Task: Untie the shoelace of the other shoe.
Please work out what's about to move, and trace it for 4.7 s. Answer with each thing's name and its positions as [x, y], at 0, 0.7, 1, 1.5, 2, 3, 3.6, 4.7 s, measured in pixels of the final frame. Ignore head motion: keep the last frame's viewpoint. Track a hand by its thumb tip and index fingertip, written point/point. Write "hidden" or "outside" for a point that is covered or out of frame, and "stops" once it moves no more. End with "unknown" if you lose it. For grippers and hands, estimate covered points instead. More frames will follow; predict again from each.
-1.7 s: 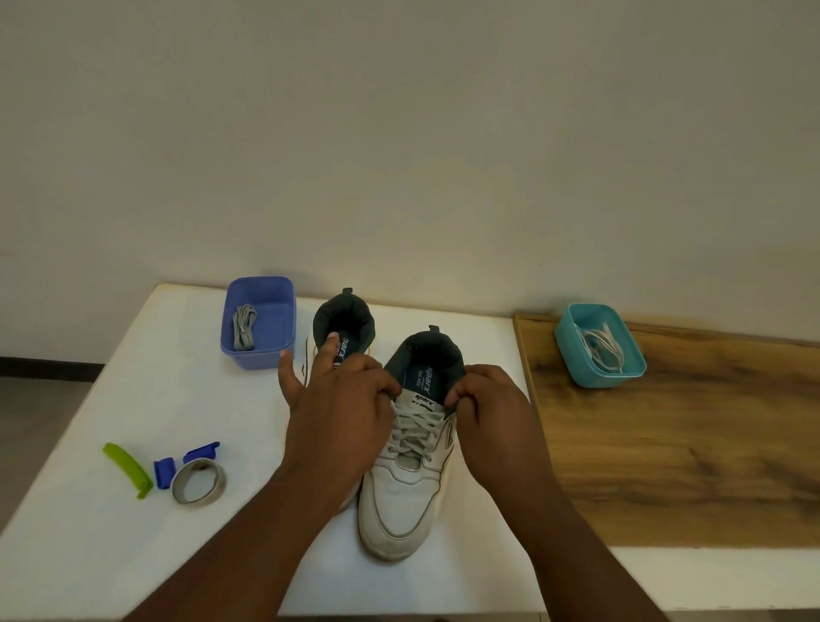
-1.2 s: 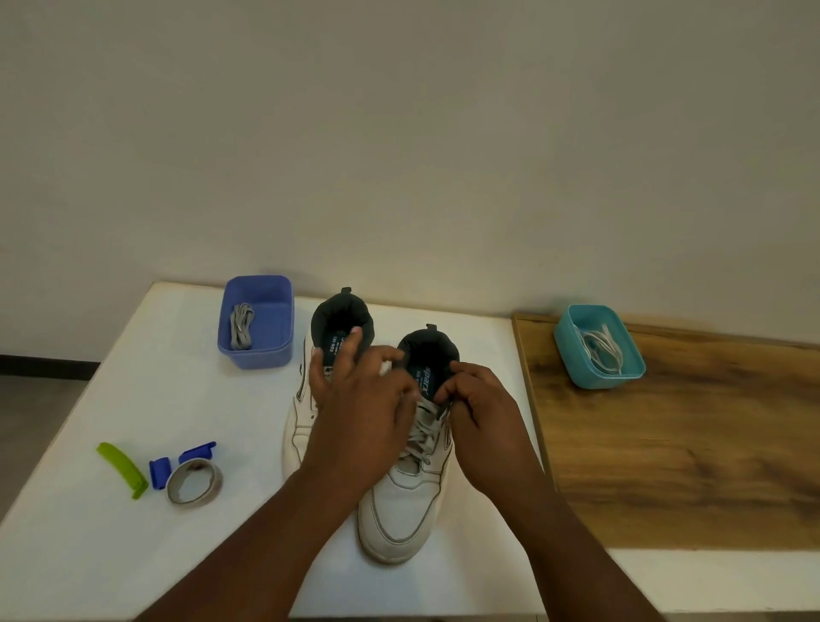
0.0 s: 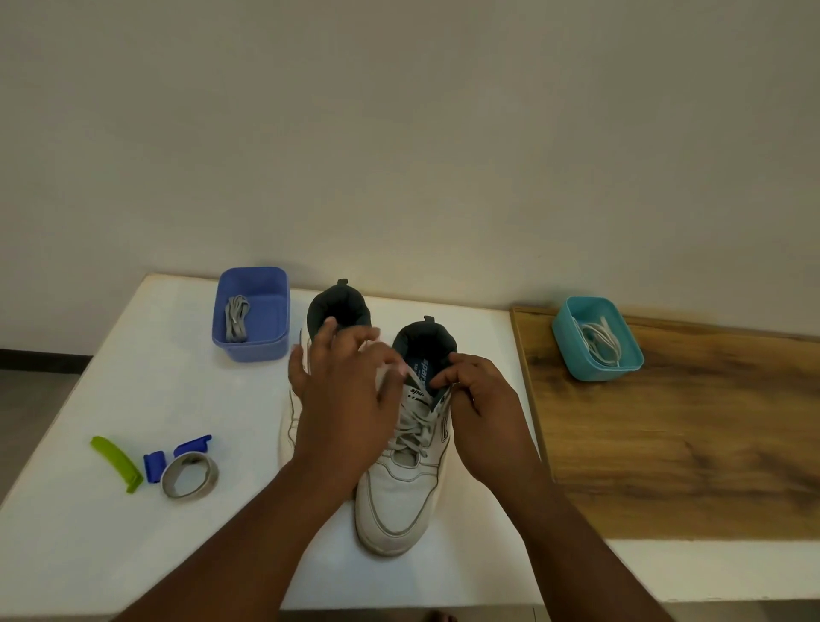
white shoelace: [413, 421] [401, 427] [417, 413] [412, 417] [439, 417] [395, 433] [416, 411] [465, 412]
left hand: [396, 366]/[397, 362] [360, 366]/[367, 318] [384, 377]/[394, 362] [374, 384]/[395, 357] [414, 386]/[412, 363] [379, 365]/[381, 344] [370, 385]/[396, 350] [421, 384]/[406, 358]
right hand: [461, 391]/[433, 387] [417, 396]/[408, 400] [476, 378]/[465, 386] [459, 369]/[449, 369] [549, 362]/[554, 358] [404, 404]/[396, 408] [464, 376]/[457, 379] [574, 352]/[569, 338]

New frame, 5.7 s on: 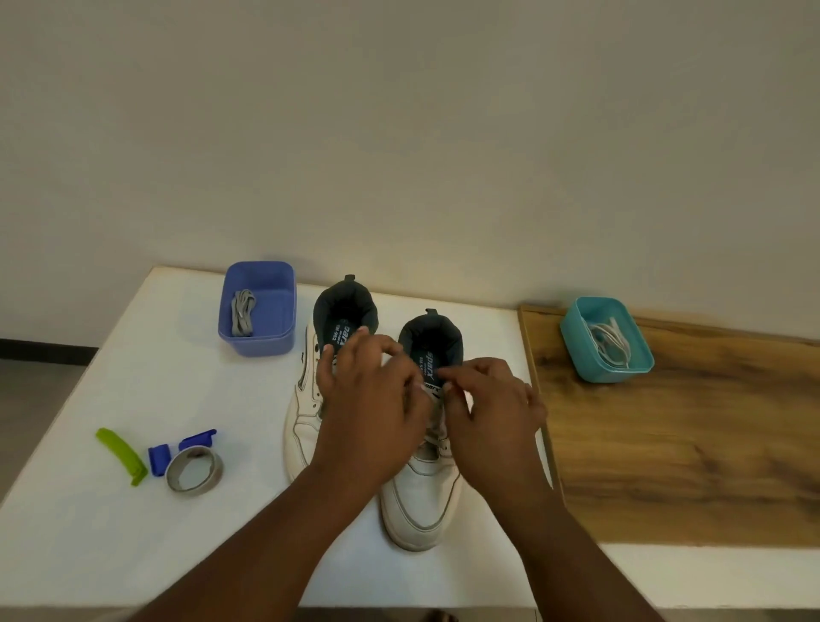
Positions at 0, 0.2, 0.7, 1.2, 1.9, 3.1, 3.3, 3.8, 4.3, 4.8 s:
white shoelace: [433, 423] [423, 424] [422, 404] [421, 425] [425, 435] [429, 429] [438, 436] [435, 435] [408, 422] [382, 404]
left hand: [413, 380]/[412, 382] [391, 369]/[395, 343] [361, 344]/[360, 332] [364, 321]/[371, 321] [408, 381]/[418, 361] [399, 381]/[406, 351] [436, 406]/[425, 402] [427, 390]/[431, 372] [333, 315]/[352, 312] [294, 299]/[316, 339]
right hand: [455, 381]/[439, 366] [474, 379]/[450, 369] [482, 381]/[450, 369] [486, 380]/[451, 365] [453, 377]/[447, 377] [479, 358]/[454, 375] [480, 359]/[453, 375] [479, 359]/[451, 373] [453, 371]/[448, 376] [418, 417]/[410, 409]

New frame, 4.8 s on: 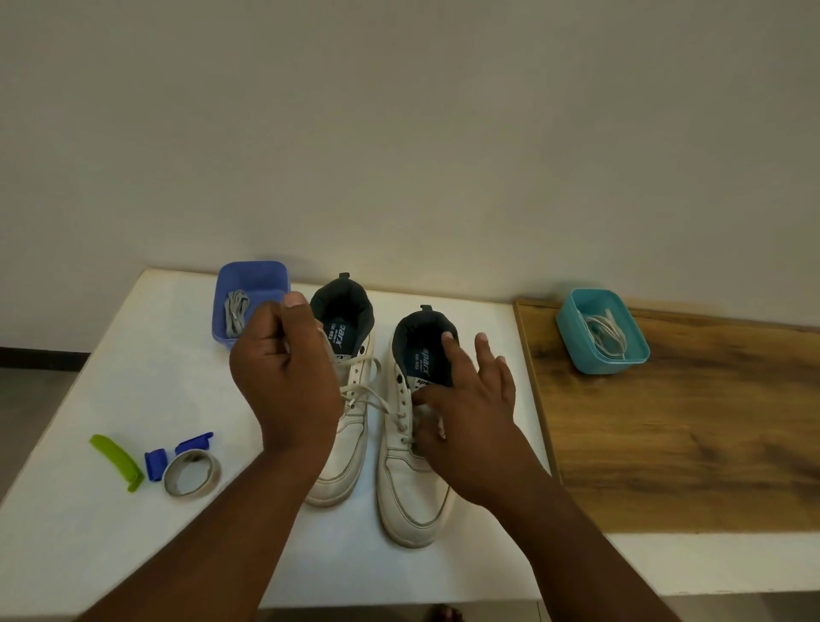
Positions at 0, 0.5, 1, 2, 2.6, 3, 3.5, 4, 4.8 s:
white shoelace: [378, 401] [413, 431] [436, 412] [417, 423] [468, 418] [424, 434] [421, 433] [433, 428] [425, 415]
white sneaker with dark lining: [414, 430] [421, 428] [431, 420] [424, 419] [423, 420] [421, 421] [417, 421] [423, 421] [418, 414]
left hand: [285, 297]/[308, 338] [407, 380]/[414, 371] [398, 380]/[407, 377] [394, 396]/[404, 372] [384, 382]/[399, 375] [417, 384]/[404, 373] [389, 381]/[397, 366] [413, 410]/[423, 374] [389, 376]/[402, 380]
right hand: [414, 413]/[406, 406] [442, 397]/[436, 390] [467, 378]/[457, 372] [435, 391]/[416, 369] [548, 358]/[542, 347] [459, 390]/[436, 361] [464, 379]/[461, 378] [458, 370]/[450, 363] [457, 390]/[453, 374]

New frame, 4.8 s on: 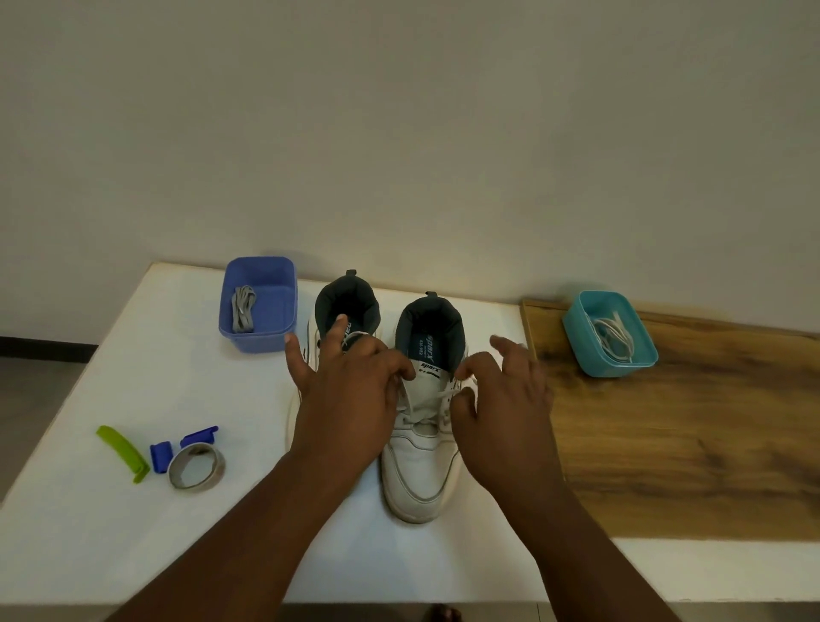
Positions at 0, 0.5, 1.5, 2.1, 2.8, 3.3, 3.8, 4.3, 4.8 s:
white shoelace: [430, 413] [450, 400] [425, 423] [488, 394] [464, 420] [449, 418] [441, 417] [419, 381] [436, 423]
left hand: [395, 374]/[409, 377] [393, 371]/[409, 373] [388, 382]/[410, 366] [424, 378]/[417, 372] [441, 411]/[426, 400] [426, 396]/[429, 365] [395, 372]/[400, 333] [346, 328]/[339, 315] [376, 326]/[371, 320]
right hand: [463, 389]/[460, 372] [507, 368]/[505, 362] [437, 396]/[427, 389] [585, 342]/[564, 352] [491, 363]/[480, 340] [477, 375]/[445, 365] stops

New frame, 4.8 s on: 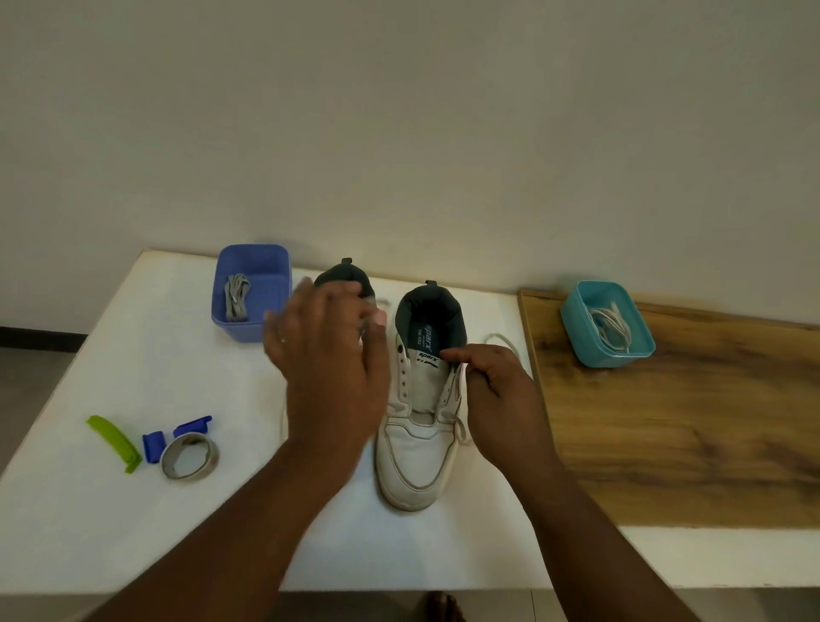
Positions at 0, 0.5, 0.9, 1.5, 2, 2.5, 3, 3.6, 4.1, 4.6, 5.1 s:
white shoelace: [436, 415] [416, 412] [412, 411] [410, 410] [423, 417] [431, 397] [449, 372] [461, 364] [480, 354] [432, 350] [453, 345]
left hand: [375, 316]/[369, 310] [367, 315]/[362, 358] [360, 344]/[372, 304] [390, 363]/[403, 355] [408, 362]/[400, 354] [396, 358]/[401, 355] [391, 359]/[400, 354] [393, 357]/[400, 354] [437, 371]/[434, 372] [426, 346]/[427, 344] [411, 368]/[419, 344]
right hand: [480, 369]/[447, 351] [442, 368]/[438, 352] [421, 400]/[416, 386] [411, 405]/[406, 404] [429, 389]/[424, 377] [450, 385]/[443, 355] [485, 354]/[481, 333] [507, 336]/[505, 334] [536, 332]/[534, 322] [410, 395]/[413, 375] [444, 360]/[447, 358]

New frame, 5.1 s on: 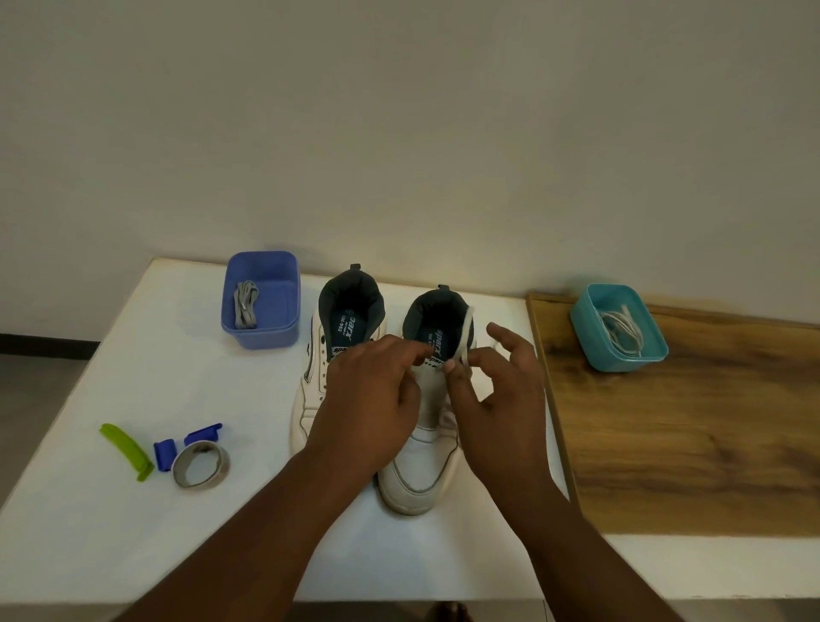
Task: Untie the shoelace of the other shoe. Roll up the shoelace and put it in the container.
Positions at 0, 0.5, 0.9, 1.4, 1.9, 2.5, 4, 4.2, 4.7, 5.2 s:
white shoelace: [461, 349] [482, 377] [405, 391] [491, 396] [457, 446] [463, 366] [486, 384] [471, 370] [440, 395] hidden
left hand: [418, 372]/[427, 348] [446, 345]/[460, 346] [363, 328]/[395, 312] [462, 427]/[452, 357] [424, 395]/[446, 355] [431, 385]/[446, 357] [449, 380]/[429, 314] [433, 348]/[441, 338] [410, 339]/[472, 383] unknown
right hand: [452, 364]/[455, 362] [468, 347]/[456, 315] [446, 410]/[456, 407] [597, 335]/[575, 328] [451, 407]/[459, 402] [461, 369]/[463, 341] [557, 326]/[560, 309] [502, 342]/[485, 309] [477, 352]/[462, 334] unknown

